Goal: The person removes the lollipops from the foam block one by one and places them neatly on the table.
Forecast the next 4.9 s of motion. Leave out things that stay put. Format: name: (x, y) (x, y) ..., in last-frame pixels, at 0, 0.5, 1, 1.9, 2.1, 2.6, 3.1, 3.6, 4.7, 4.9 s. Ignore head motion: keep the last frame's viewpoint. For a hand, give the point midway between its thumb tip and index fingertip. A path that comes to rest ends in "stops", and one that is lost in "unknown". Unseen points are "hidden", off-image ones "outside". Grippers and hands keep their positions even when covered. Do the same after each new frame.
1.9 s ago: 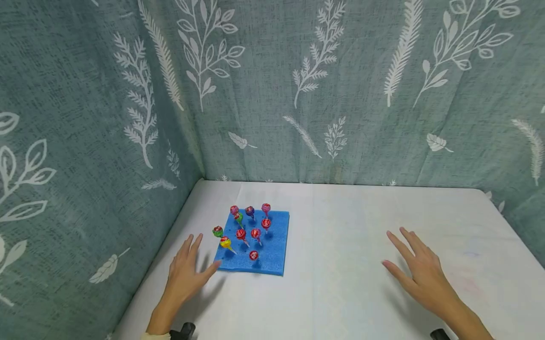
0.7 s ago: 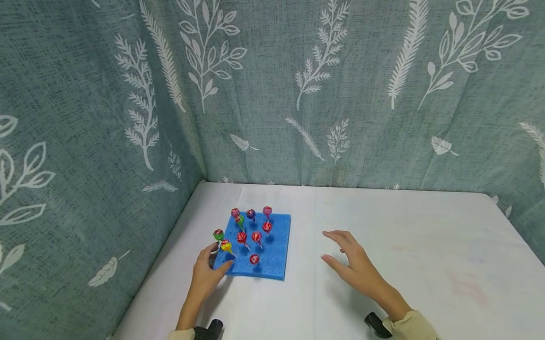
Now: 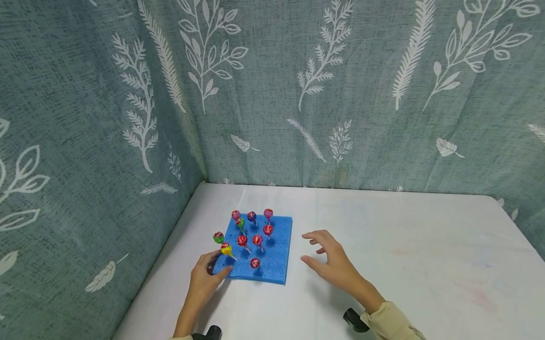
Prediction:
purple lollipop with green stick: (255, 263) (255, 263) (255, 263) (250, 263) (252, 262) (258, 250) (270, 238) (283, 232) (305, 222) (306, 222)
right hand: (294, 246) (273, 255) (258, 260) (241, 264) (243, 262) (249, 250) (261, 239) (273, 231) (296, 220) (298, 219)

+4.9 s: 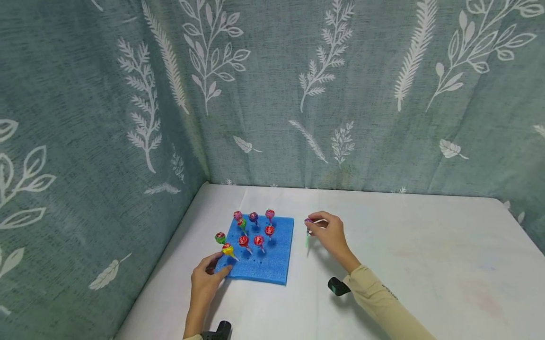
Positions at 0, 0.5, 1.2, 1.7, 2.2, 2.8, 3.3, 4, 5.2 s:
right hand: (299, 220) (298, 218) (300, 217) (301, 217) (301, 216) (302, 213) (293, 213) (275, 209) (259, 216)

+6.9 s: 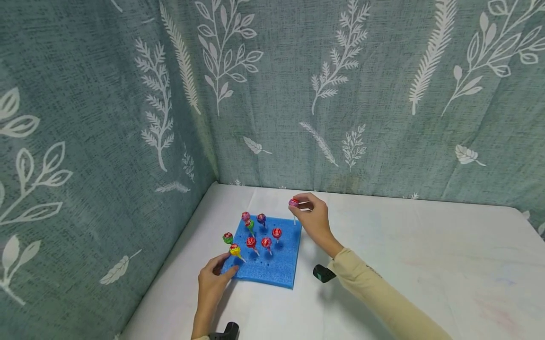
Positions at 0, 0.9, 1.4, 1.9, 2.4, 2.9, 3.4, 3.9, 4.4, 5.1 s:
pink lollipop: (293, 204) (306, 205) (314, 207) (322, 209) (329, 212) (331, 215) (335, 217) (337, 221) stops
right hand: (284, 202) (298, 203) (306, 204) (313, 207) (320, 209) (321, 212) (324, 214) (327, 218) stops

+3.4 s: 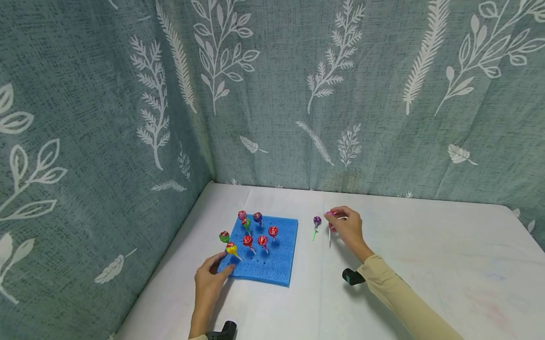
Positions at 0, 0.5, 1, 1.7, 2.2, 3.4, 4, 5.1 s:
right hand: (320, 212) (323, 217) (322, 220) (322, 220) (325, 219) (320, 214) (308, 216) (280, 224)

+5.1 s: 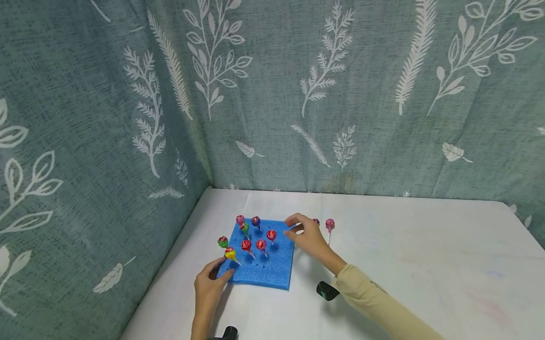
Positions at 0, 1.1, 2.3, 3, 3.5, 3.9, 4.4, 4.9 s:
red lollipop: (272, 236) (269, 235) (277, 221) (290, 214) (299, 213) (306, 212) (314, 212) (324, 215)
right hand: (277, 227) (261, 234) (269, 220) (281, 213) (290, 210) (296, 210) (304, 210) (314, 212)

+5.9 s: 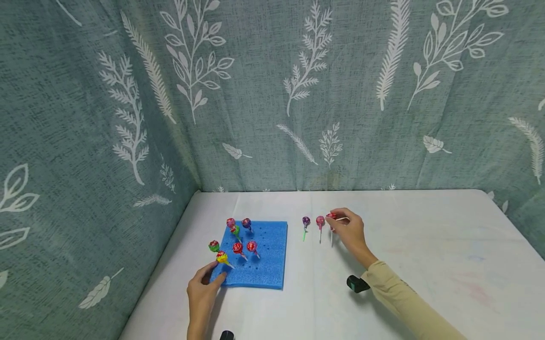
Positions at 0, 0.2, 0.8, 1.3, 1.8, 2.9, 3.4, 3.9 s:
right hand: (321, 215) (323, 215) (324, 217) (324, 220) (325, 220) (330, 214) (321, 209) (304, 213)

